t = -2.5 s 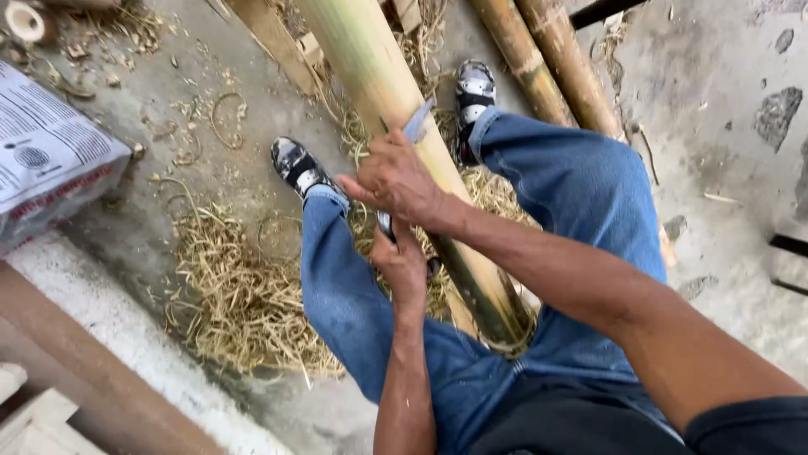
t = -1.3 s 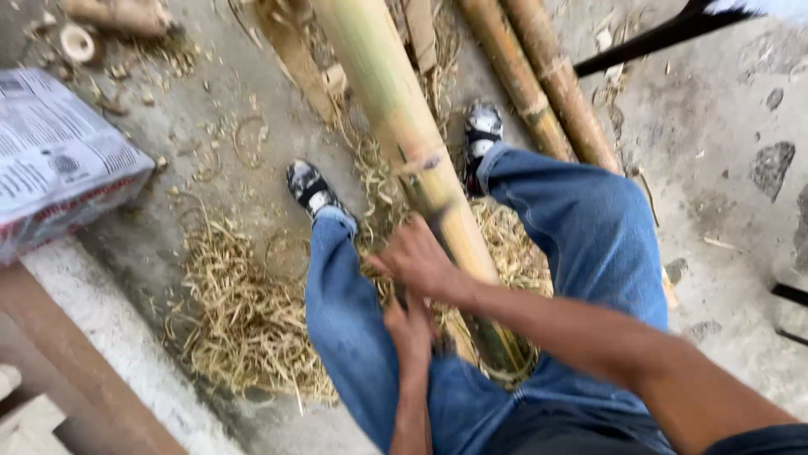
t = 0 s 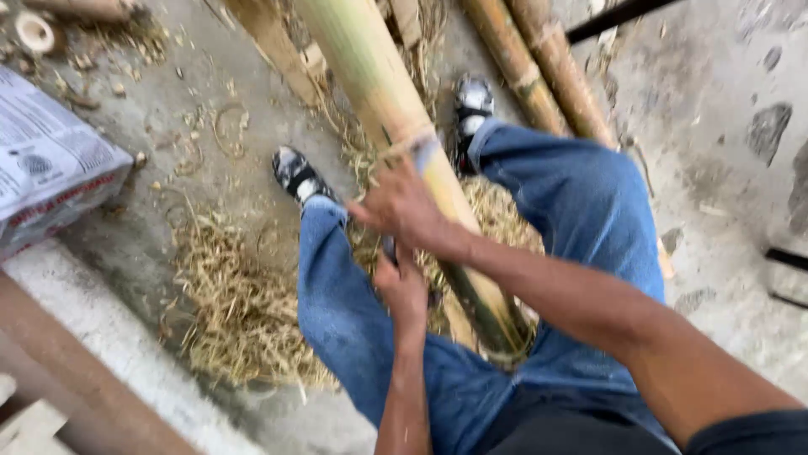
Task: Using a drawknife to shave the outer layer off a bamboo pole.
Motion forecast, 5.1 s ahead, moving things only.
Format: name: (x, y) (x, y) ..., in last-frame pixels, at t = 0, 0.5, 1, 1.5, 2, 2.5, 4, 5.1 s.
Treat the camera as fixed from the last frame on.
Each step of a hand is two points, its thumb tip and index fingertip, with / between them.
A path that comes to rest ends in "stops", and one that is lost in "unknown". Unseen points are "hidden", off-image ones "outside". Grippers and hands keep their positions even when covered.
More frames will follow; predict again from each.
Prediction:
curved knife with wooden handle: (399, 205) (394, 178) (401, 226) (406, 226) (395, 182) (387, 184) (408, 142) (401, 155)
left hand: (399, 235)/(405, 246) (398, 222)/(400, 227) (404, 271)/(414, 286) (400, 263)/(404, 277) (394, 234)/(390, 237) (389, 224)/(388, 232) (405, 168)/(388, 191) (395, 178)/(376, 195)
right hand: (351, 219)/(381, 222) (342, 191)/(378, 198) (351, 245)/(386, 248) (362, 234)/(396, 243) (343, 190)/(381, 204) (337, 200)/(369, 204) (438, 131)/(447, 127) (435, 151)/(443, 147)

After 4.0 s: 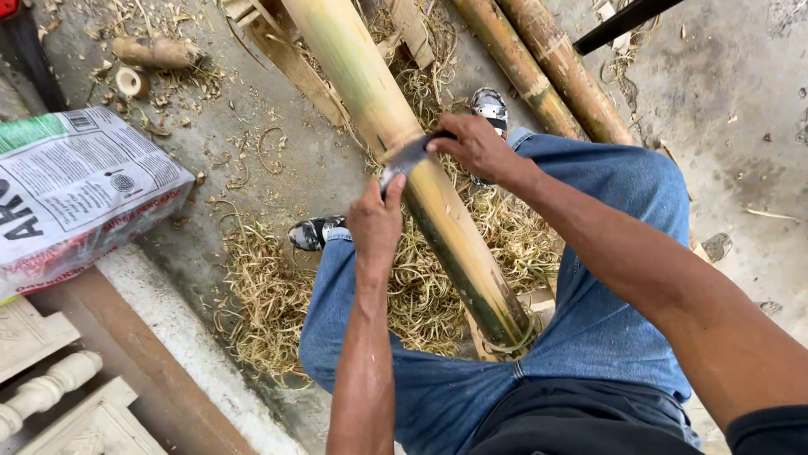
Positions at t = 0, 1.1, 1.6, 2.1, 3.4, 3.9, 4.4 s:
curved knife with wooden handle: (404, 159) (399, 171) (406, 203) (387, 172) (338, 316) hidden hidden
long shaved bamboo pole: (384, 114) (384, 114) (384, 114) (384, 114) (348, 105) (354, 92) (355, 84)
left hand: (401, 181)/(390, 202) (394, 191)/(381, 207) (399, 227)/(389, 242) (376, 197)/(365, 210) (378, 330)/(378, 334) (419, 263)/(436, 274) (429, 260)/(433, 262)
right hand: (429, 147)/(440, 144) (427, 164)/(438, 162) (437, 194)/(449, 184) (421, 164)/(431, 159) (425, 269)/(455, 232) (415, 264)/(456, 234) (426, 252)/(460, 207)

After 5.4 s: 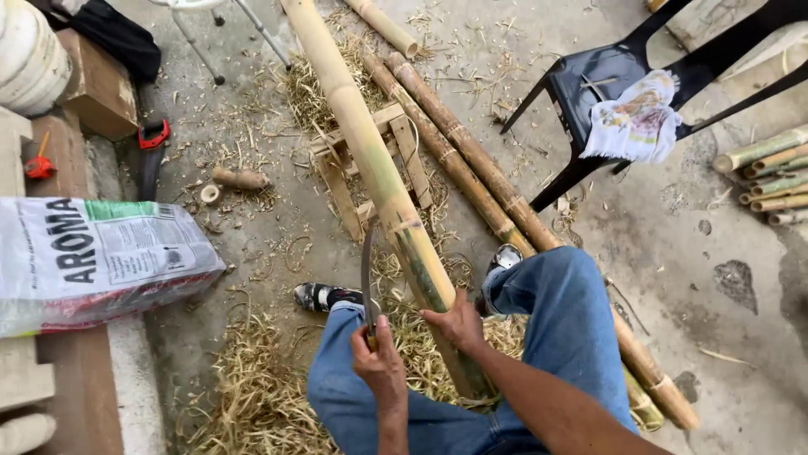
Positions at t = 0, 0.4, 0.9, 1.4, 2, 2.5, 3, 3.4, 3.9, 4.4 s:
curved knife with wooden handle: (366, 281) (321, 259) (421, 271) (402, 222) (402, 225) (406, 229) (436, 317) (389, 203) (402, 231) (443, 328)
long shaved bamboo pole: (389, 196) (392, 199) (399, 224) stops
left hand: (381, 320)/(377, 327) (329, 302)/(341, 307) (408, 286)/(397, 309) (394, 232)/(383, 249) (395, 242)/(387, 260) (399, 234)/(384, 251) (427, 316)/(409, 328) (381, 218)/(372, 230) (393, 244)/(380, 254) (433, 334)/(420, 337)
right hand: (422, 312)/(455, 298) (417, 307)/(448, 290) (444, 243)/(451, 230) (417, 222)/(434, 221) (420, 220)/(430, 223) (424, 228)/(438, 227) (466, 325)/(472, 327) (406, 200)/(420, 200) (418, 231)/(438, 228) (468, 321)/(484, 322)

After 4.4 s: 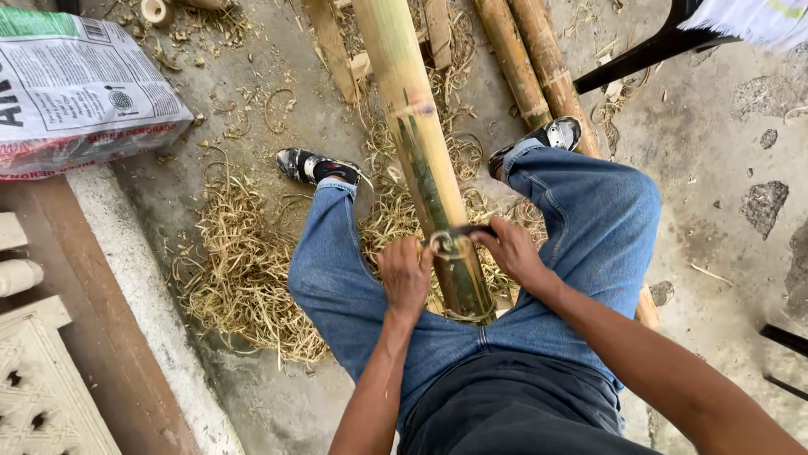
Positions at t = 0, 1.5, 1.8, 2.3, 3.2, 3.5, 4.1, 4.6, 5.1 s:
curved knife with wooden handle: (444, 239) (449, 251) (414, 138) (405, 99) (414, 159) (389, 67) (423, 170) (418, 200) (405, 123)
left hand: (433, 246)/(417, 245) (437, 255)/(418, 259) (399, 151)/(387, 166) (393, 110)/(376, 118) (401, 172)/(391, 181) (379, 79)/(361, 79) (410, 179)/(393, 182) (404, 212)/(390, 221) (394, 138)/(378, 143)
right hand: (475, 235)/(490, 236) (472, 255)/(490, 255) (436, 133)/(445, 134) (429, 100)/(451, 97) (439, 150)/(440, 150) (414, 65)/(435, 61) (445, 174)/(469, 172) (447, 196)/(457, 198) (431, 121)/(451, 121)

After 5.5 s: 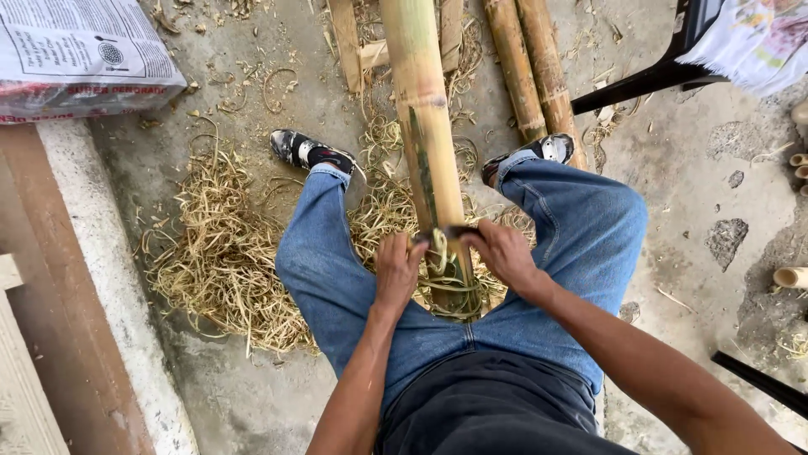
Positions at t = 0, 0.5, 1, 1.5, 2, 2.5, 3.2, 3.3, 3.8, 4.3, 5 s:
curved knife with wooden handle: (438, 235) (427, 86) (440, 159) (440, 176) (444, 111) (463, 281) (442, 132) (441, 112) (442, 109) (456, 257) (435, 190)
left hand: (426, 247)/(412, 250) (412, 100)/(396, 102) (424, 169)/(407, 169) (425, 194)/(412, 201) (430, 128)/(408, 127) (453, 290)/(437, 280) (424, 142)/(409, 152) (424, 131)/(409, 143) (423, 130)/(407, 137) (444, 273)/(427, 264) (419, 204)/(404, 207)
right hand: (465, 236)/(481, 237) (454, 88)/(464, 92) (465, 160)/(473, 157) (469, 175)/(472, 175) (471, 112)/(484, 109) (484, 283)/(489, 278) (467, 122)/(470, 123) (461, 114)/(463, 119) (463, 112)/(467, 117) (481, 265)/(490, 266) (466, 186)/(474, 191)

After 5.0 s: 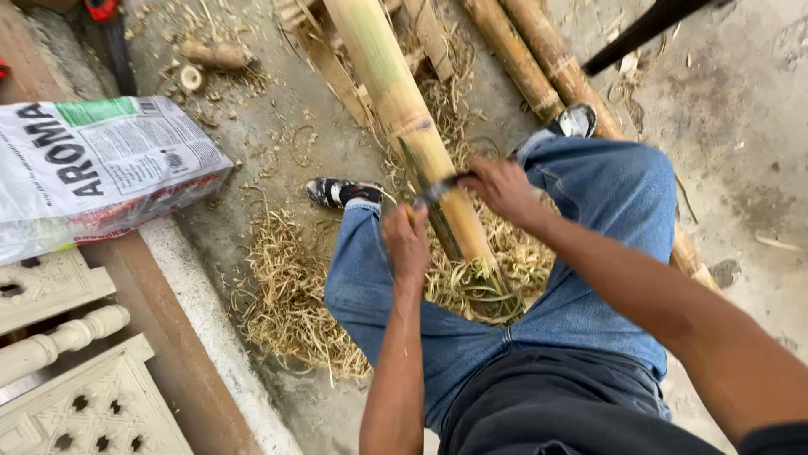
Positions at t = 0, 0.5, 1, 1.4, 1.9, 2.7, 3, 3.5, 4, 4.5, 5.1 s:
curved knife with wooden handle: (436, 192) (361, 235) (326, 266) (333, 256) (332, 261) (374, 251) (410, 228) (408, 241) (364, 237) (346, 218) (426, 177)
long shaved bamboo pole: (401, 104) (401, 104) (401, 104) (401, 104) (401, 104) (386, 63) (386, 63) (393, 88) (386, 91) (388, 80) (396, 98)
clump of curly green bamboo shavings: (486, 288) (486, 288) (476, 288) (473, 246) (573, 144) hidden hidden hidden hidden hidden hidden
left hand: (424, 209)/(415, 214) (366, 284)/(377, 291) (337, 312)/(358, 310) (342, 297)/(362, 299) (341, 301)/(360, 302) (407, 253)/(410, 259) (433, 229)/(433, 238) (437, 250)/(445, 262) (412, 260)/(407, 267) (373, 254)/(360, 252) (399, 195)/(395, 215)
right hand: (461, 180)/(473, 181) (511, 247)/(517, 218) (460, 273)/(457, 277) (472, 238)/(468, 236) (570, 130)/(548, 128) (444, 225)/(481, 198) (431, 220)/(473, 203) (437, 234)/(463, 198) (431, 238)/(468, 207) (433, 238)/(465, 211) (469, 173)/(494, 145)

